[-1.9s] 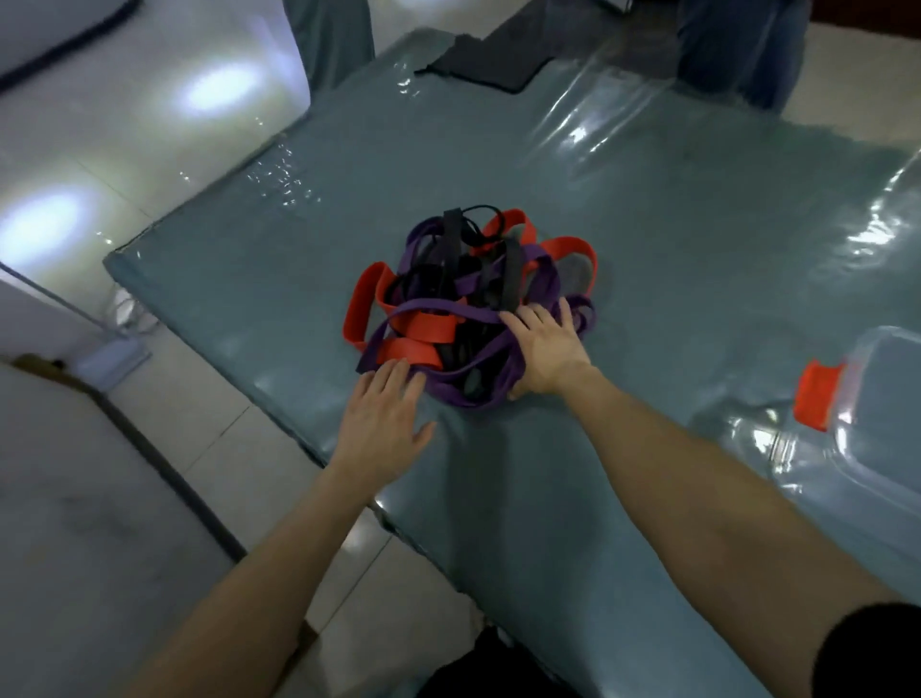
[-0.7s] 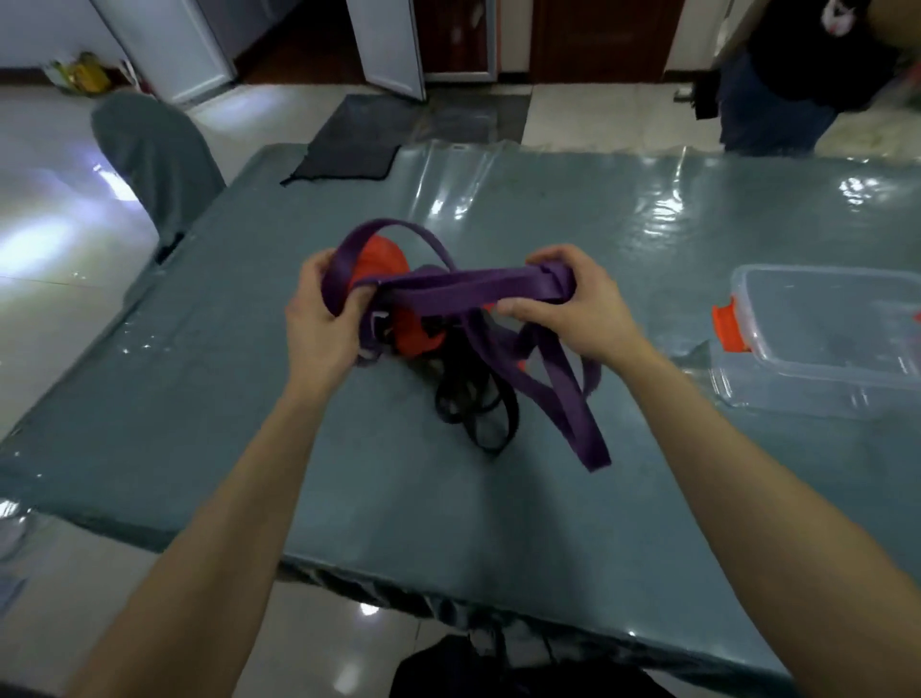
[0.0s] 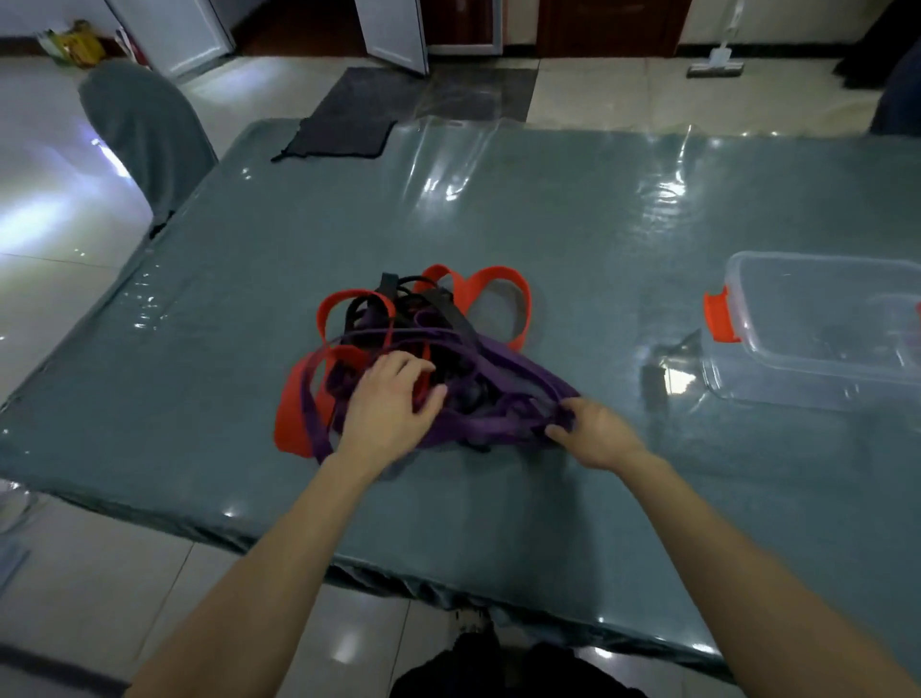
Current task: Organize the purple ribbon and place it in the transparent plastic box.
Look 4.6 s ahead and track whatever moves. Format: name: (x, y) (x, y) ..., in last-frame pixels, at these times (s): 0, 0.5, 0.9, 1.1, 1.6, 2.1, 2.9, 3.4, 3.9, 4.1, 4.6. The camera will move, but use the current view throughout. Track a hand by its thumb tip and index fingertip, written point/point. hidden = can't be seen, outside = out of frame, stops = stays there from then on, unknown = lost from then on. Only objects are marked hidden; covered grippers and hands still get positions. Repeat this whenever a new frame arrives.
purple ribbon: (497, 423) (494, 412) (437, 320) (499, 325) (428, 83) (484, 79) (514, 148) (532, 173) (450, 274) (434, 222) (533, 200)
left hand: (442, 389)/(426, 361) (434, 411)/(422, 419) (289, 250)/(300, 264) (333, 301)/(318, 326) (433, 97)/(437, 115) (388, 100)/(374, 93) (457, 138)/(455, 127) (526, 295)/(516, 297) (492, 163)/(467, 204) (437, 192)/(421, 163) (457, 338)/(443, 337)
right hand: (546, 430)/(565, 402) (536, 443)/(546, 415) (545, 277)/(560, 285) (559, 248)/(561, 261) outside outside/(551, 11) (555, 208)/(562, 197) outside (478, 306)/(506, 187) (452, 255)/(461, 215) (521, 220)/(546, 216)

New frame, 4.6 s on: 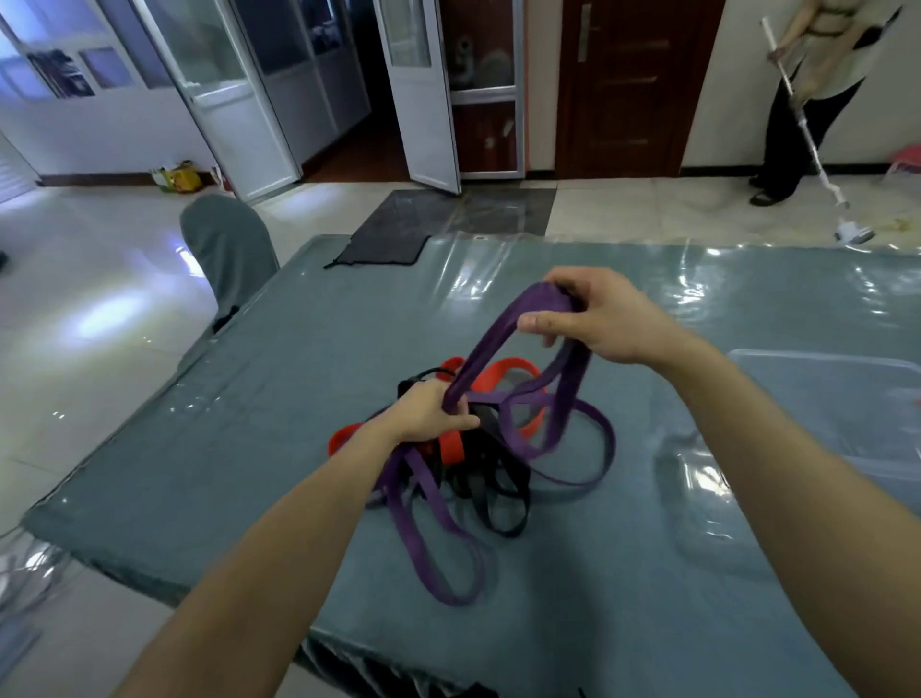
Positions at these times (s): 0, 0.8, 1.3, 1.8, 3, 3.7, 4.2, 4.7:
purple ribbon: (532, 309) (496, 375) (437, 553) (384, 543) (506, 375) (525, 259) (557, 252) (763, 259)
left hand: (473, 423)/(460, 422) (397, 364)/(390, 334) (368, 561)/(357, 545) (297, 538)/(289, 530) (382, 437)/(377, 395) (405, 176)/(397, 156) (474, 316)/(464, 322) (724, 405)/(675, 414)
right hand: (517, 328)/(540, 323) (537, 421)/(564, 425) (439, 431)/(448, 411) (420, 451)/(437, 428) (566, 335)/(564, 346) (551, 322)/(563, 344) (657, 269)/(627, 278) (843, 320)/(789, 310)

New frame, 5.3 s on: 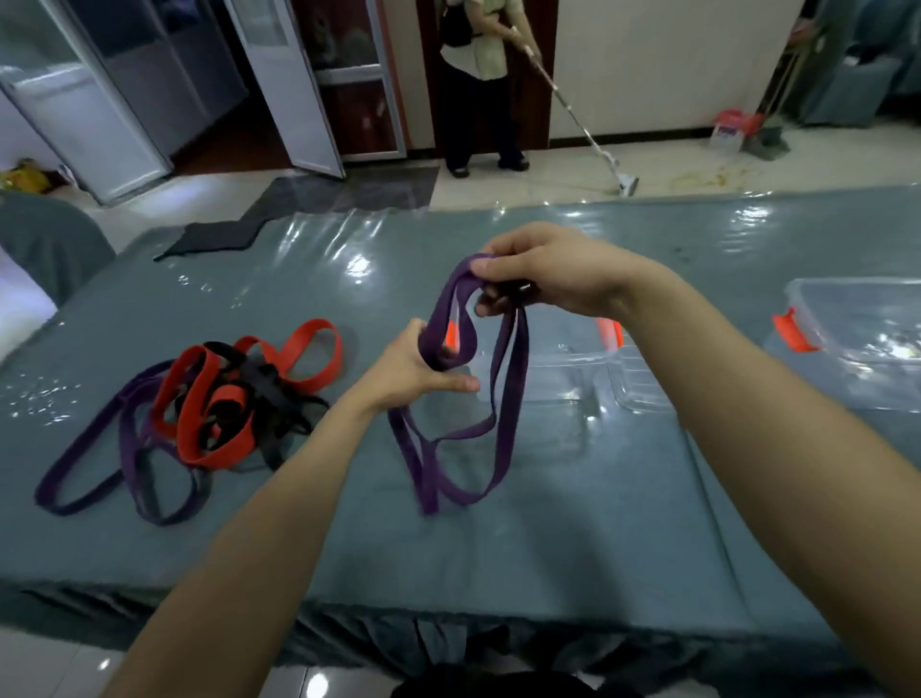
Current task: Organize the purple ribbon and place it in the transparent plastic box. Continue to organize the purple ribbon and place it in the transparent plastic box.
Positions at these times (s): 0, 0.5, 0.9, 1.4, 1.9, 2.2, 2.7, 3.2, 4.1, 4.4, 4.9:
purple ribbon: (453, 309) (553, 366) (616, 405) (684, 416) (684, 410) (690, 424) (627, 387) (632, 385) stops
purple ribbon: (122, 446) (122, 446) (122, 446) (122, 446) (122, 446) (122, 446) (122, 446) (122, 446) (122, 446) (122, 446) (93, 429)
left hand: (479, 391)/(446, 353) (532, 413)/(530, 399) (614, 418)/(609, 381) (698, 392)/(687, 358) (630, 363)/(611, 332) (550, 360)/(560, 360) (538, 368)/(560, 356) (563, 368)/(566, 350) (339, 473)/(337, 463) (195, 491)/(181, 484) (144, 452)/(112, 481)
right hand: (474, 267)/(476, 291) (678, 290)/(677, 289) (731, 489)/(707, 478) (693, 448)/(699, 376) (683, 421)/(689, 404) (686, 413)/(702, 408) (636, 393)/(691, 373) (650, 386)/(685, 367) (433, 460)/(435, 449) (257, 471)/(261, 424) (228, 437)/(233, 413)

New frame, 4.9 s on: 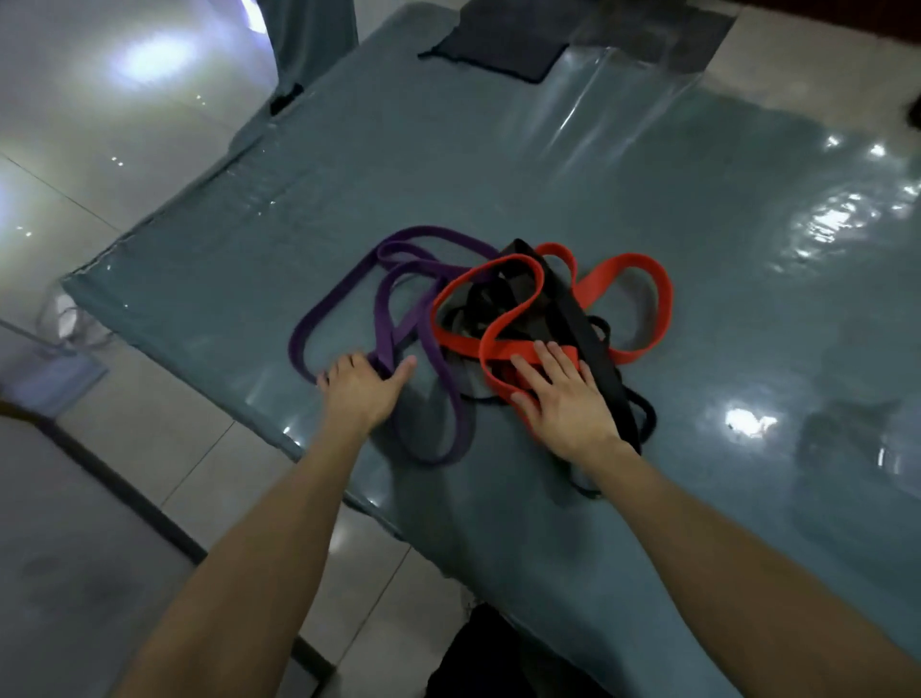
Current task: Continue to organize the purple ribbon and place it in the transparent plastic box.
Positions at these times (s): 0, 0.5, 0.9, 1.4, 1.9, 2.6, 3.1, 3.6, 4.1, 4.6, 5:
purple ribbon: (389, 324) (408, 328) (347, 276) (570, 83) outside outside (883, 560) (838, 507) outside outside outside
black ribbon: (573, 331) (573, 331) (573, 331) (573, 331) (573, 331) (573, 343) (534, 322) (564, 328) (538, 344) stops
left hand: (413, 357)/(359, 359) (441, 381)/(409, 397) (315, 294)/(301, 291) outside unknown
right hand: (516, 391)/(519, 354) (516, 382)/(519, 350) (493, 389)/(512, 352) (630, 133)/(615, 92) unknown

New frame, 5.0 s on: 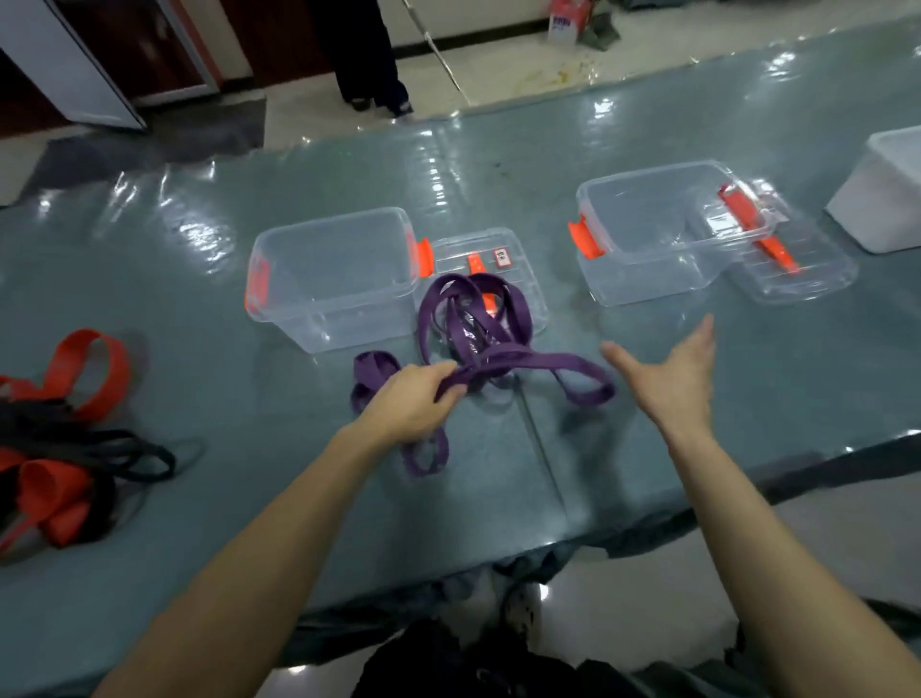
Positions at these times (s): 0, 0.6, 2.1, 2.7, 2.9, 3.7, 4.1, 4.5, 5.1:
purple ribbon: (468, 377) (565, 346) (889, 191) outside outside outside outside (831, 225) (576, 350)
left hand: (463, 388)/(455, 391) (476, 402)/(481, 359) (782, 266)/(750, 259) outside outside outside outside (681, 271)/(634, 285) (571, 375)/(483, 329)
right hand: (594, 352)/(678, 331) (618, 313)/(621, 307) (850, 223)/(825, 212) outside outside outside (891, 259)/(878, 236) (825, 252)/(799, 248) (508, 319)/(508, 322)

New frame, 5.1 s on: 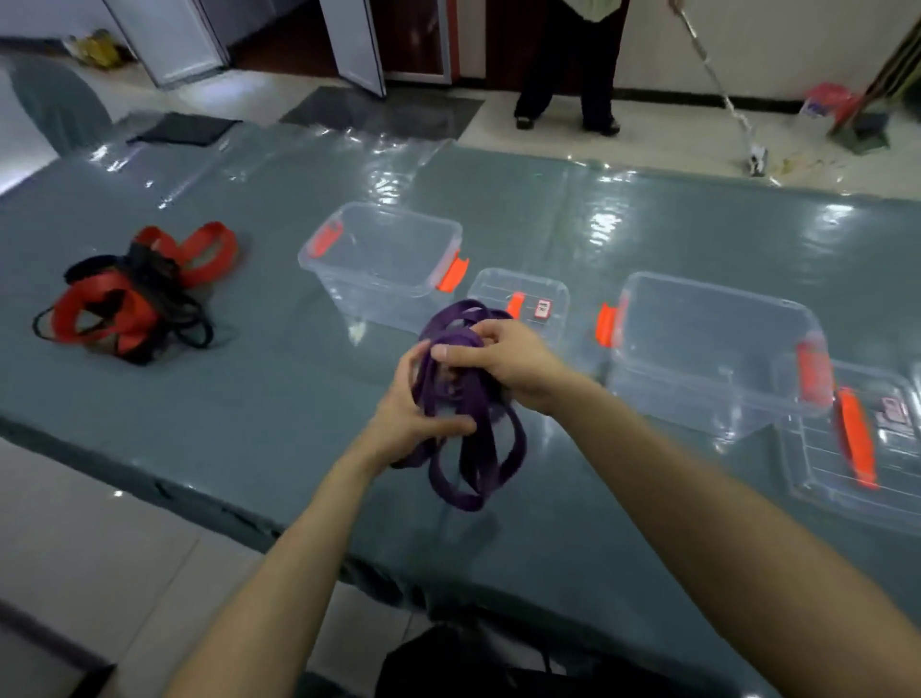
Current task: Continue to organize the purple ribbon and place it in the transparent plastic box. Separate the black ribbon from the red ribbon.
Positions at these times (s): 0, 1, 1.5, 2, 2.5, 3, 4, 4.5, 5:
purple ribbon: (468, 410) (437, 390) (419, 398) (425, 391) stops
red ribbon: (122, 295) (122, 295) (122, 295) (122, 295) (122, 308) (190, 325) (180, 349) (177, 356) (177, 356)
black ribbon: (151, 288) (151, 288) (151, 288) (151, 288) (164, 281) (246, 306) (245, 346) (237, 358) (182, 342)
left hand: (475, 434)/(440, 356) (463, 404)/(417, 348) (370, 364)/(362, 355) (135, 367)/(132, 354) (81, 340)/(64, 314) (188, 354)/(204, 317) (176, 365)/(170, 347) (194, 356)/(199, 350) (128, 292)/(126, 298)
right hand: (431, 353)/(449, 359) (459, 370)/(467, 339) (422, 356)/(426, 346) (194, 357)/(212, 343) (163, 325)/(192, 288) (272, 343)/(274, 304) (271, 391)/(300, 409) (262, 365)/(280, 365) (239, 269)/(249, 274)

